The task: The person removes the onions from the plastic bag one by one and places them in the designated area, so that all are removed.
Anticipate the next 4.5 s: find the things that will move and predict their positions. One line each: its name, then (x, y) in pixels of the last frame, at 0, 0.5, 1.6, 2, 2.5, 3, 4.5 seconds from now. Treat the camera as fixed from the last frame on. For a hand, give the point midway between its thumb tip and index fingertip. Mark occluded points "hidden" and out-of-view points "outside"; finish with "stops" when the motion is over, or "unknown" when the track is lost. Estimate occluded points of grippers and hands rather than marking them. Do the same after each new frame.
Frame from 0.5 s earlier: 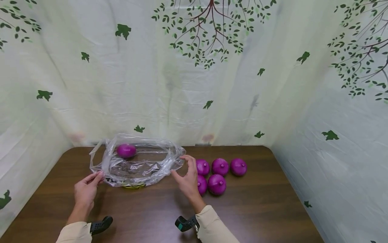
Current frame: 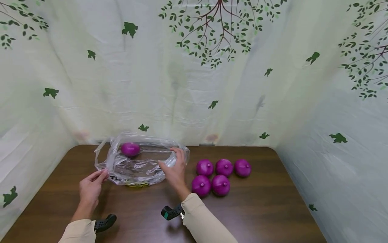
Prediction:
purple onion: (130, 149) (130, 149) (130, 149) (130, 149) (130, 150) (130, 151) (145, 160)
right hand: (158, 155) (146, 153) (130, 150) (127, 149) (122, 150) (123, 152) (139, 160)

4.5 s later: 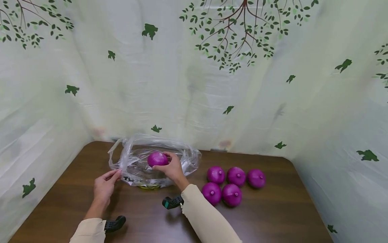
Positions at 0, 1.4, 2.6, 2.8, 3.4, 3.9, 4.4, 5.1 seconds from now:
purple onion: (158, 160) (201, 173) (244, 184) (251, 188) (256, 194) (254, 196) (253, 195) (251, 194)
right hand: (152, 160) (196, 172) (239, 184) (246, 188) (250, 193) (248, 194) stops

